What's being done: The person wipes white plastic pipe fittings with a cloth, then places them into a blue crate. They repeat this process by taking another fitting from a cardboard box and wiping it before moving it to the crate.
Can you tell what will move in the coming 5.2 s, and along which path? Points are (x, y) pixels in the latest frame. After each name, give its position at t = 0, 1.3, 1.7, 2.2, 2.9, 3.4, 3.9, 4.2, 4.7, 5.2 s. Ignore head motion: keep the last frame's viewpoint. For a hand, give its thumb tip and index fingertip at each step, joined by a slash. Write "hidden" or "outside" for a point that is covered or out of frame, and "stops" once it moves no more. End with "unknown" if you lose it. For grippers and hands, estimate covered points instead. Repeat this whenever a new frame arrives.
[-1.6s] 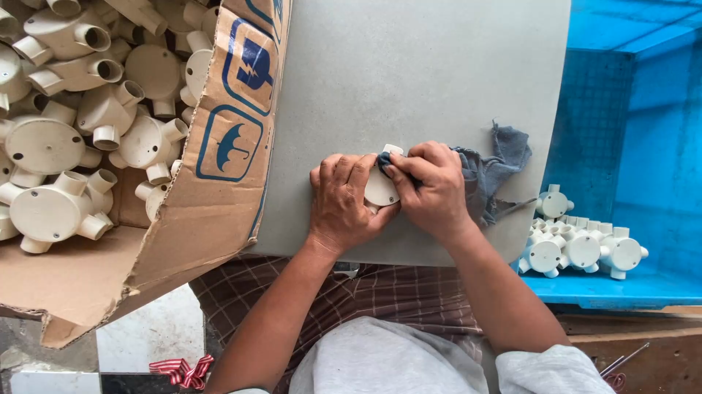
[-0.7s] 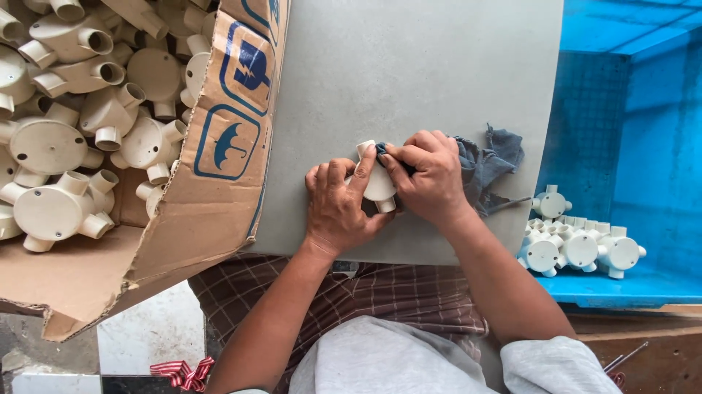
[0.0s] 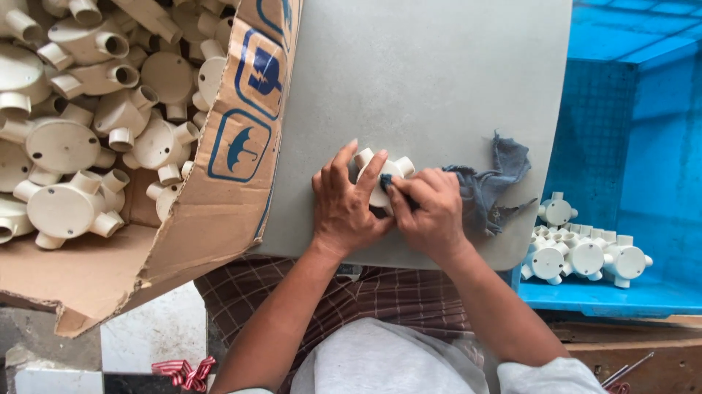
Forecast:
ragged blue-grey cloth: (473, 189) (479, 175) (478, 174) (473, 175) stops
left hand: (404, 210)/(384, 155) (395, 216)/(377, 146) (402, 217)/(381, 151) (401, 205)/(372, 152) (399, 206)/(378, 154) (395, 198)/(367, 152) (397, 207)/(375, 154) (394, 204)/(375, 157) (392, 202)/(371, 159) (391, 212)/(377, 157)
right hand: (392, 186)/(390, 183) (403, 166)/(404, 162) (404, 169)/(402, 164) (390, 198)/(387, 191) (386, 186)/(386, 181) (394, 188)/(392, 185) (394, 166)/(394, 161) (387, 202)/(384, 200) (387, 172)/(387, 165) (390, 169)/(388, 163)

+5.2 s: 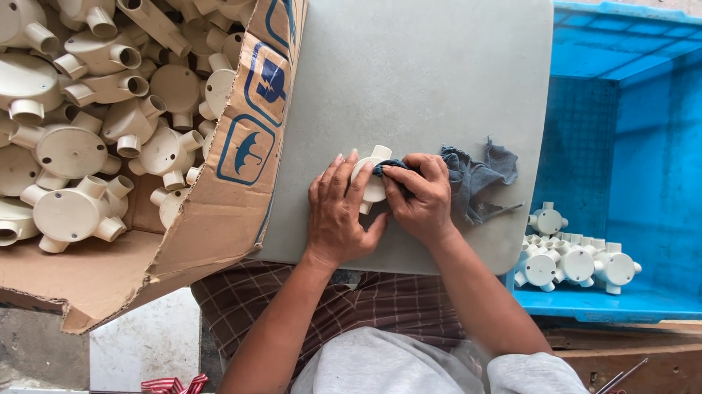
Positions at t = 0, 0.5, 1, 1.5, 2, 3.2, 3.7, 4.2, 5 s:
left hand: (387, 218)/(374, 165) (389, 204)/(374, 158) (390, 204)/(375, 158) (390, 205)/(374, 159) (389, 205)/(374, 158) (394, 210)/(367, 155) (393, 210)/(365, 155) (386, 199)/(365, 157) (389, 200)/(365, 155)
right hand: (386, 176)/(384, 170) (379, 190)/(383, 188) (380, 187)/(384, 184) (380, 186)/(382, 183) (380, 186)/(381, 183) (380, 189)/(381, 179) (377, 187)/(383, 155) (379, 192)/(381, 185) (380, 181)/(381, 173)

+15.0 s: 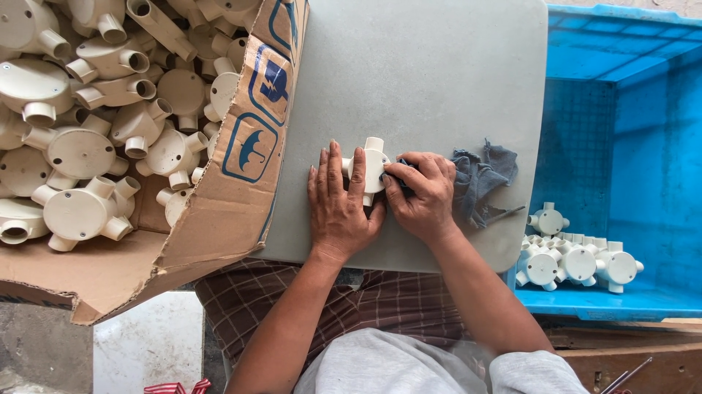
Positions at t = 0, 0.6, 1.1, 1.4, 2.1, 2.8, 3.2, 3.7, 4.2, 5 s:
left hand: (384, 202)/(363, 151) (384, 201)/(362, 150) (384, 201)/(362, 151) (384, 201)/(362, 151) (381, 208)/(373, 158) (383, 200)/(363, 175) (381, 198)/(363, 174) (388, 214)/(368, 167) (391, 213)/(365, 159) (384, 206)/(368, 164)
right hand: (386, 177)/(385, 167) (386, 177)/(384, 167) (385, 178)/(384, 167) (385, 178)/(384, 167) (393, 171)/(392, 163) (382, 183)/(383, 172) (385, 201)/(370, 194) (393, 173)/(391, 162) (389, 185)/(384, 178) (373, 204)/(376, 188)

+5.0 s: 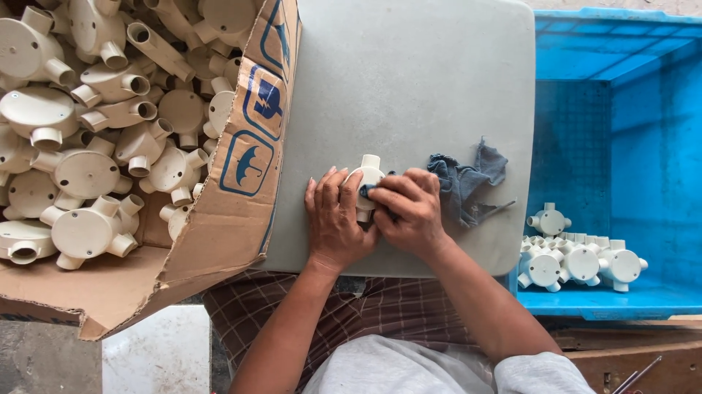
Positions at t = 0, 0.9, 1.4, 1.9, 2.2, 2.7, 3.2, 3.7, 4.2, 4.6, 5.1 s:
right hand: (369, 212)/(371, 196) (371, 213)/(366, 206) (374, 194)/(373, 176) stops

